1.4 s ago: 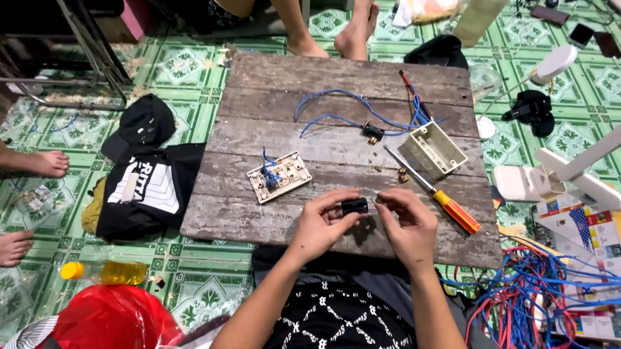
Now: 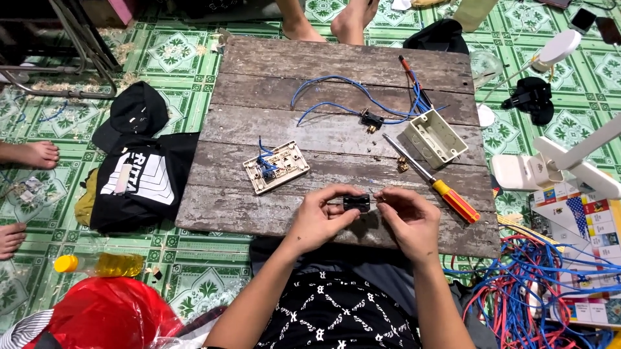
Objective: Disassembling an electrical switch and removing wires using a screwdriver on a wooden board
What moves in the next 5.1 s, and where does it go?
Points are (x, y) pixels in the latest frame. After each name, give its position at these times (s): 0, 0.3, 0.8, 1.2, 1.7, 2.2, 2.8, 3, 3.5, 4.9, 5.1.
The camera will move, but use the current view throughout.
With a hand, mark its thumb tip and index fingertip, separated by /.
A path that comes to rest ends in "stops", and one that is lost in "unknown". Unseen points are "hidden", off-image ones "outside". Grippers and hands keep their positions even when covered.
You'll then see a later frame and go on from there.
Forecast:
small black switch housing: (356, 203) (358, 204) (360, 202) (363, 209) (363, 214) stops
small brass contact: (377, 199) (377, 200) (381, 198) (386, 197) (371, 208) (362, 212) (363, 212) (361, 211) (359, 212) hidden hidden
left hand: (357, 211)/(359, 191) (358, 211)/(358, 191) (359, 208)/(360, 192) (365, 214)/(366, 194) (361, 225)/(364, 206) (358, 221)/(369, 205) (358, 222)/(368, 205) (358, 219)/(365, 203) (358, 219)/(366, 204) (361, 222)/(363, 209) (361, 222)/(361, 211)
right hand: (378, 204)/(384, 193) (378, 204)/(382, 197) (387, 199)/(388, 191) (388, 198)/(393, 192) (371, 212)/(376, 205) (365, 218)/(368, 212) (365, 216)/(367, 209) (364, 215)/(366, 209) (362, 215)/(364, 211) (369, 209)/(366, 208) (370, 207)/(365, 209)

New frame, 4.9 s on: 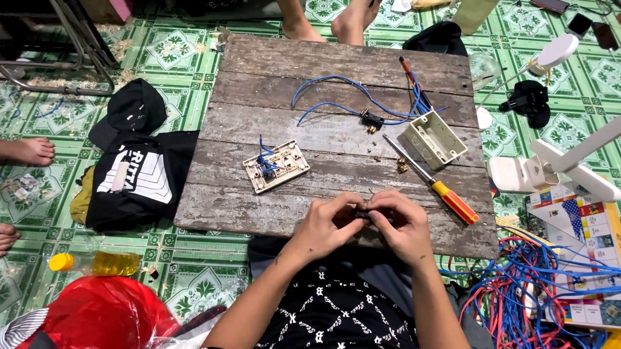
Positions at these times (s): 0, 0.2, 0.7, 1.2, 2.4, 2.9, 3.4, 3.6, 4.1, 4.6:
small brass terminal clip: (372, 130) (372, 130) (370, 134) (369, 138) (385, 218) (385, 220) (386, 219) (391, 215) (373, 217) (371, 216)
left hand: (362, 223)/(364, 209) (361, 222)/(362, 212) (358, 219)/(354, 202) (357, 220)/(355, 200) (360, 230)/(360, 208) (357, 229)/(364, 214) (355, 228)/(364, 210) stops
right hand: (370, 210)/(367, 208) (371, 207)/(366, 209) (380, 135)/(367, 129) (373, 143)/(374, 137) (390, 225)/(394, 211) (381, 228)/(389, 223) (390, 224)/(394, 210) (399, 219)/(396, 209) (377, 221)/(378, 222) (378, 217)/(375, 220)

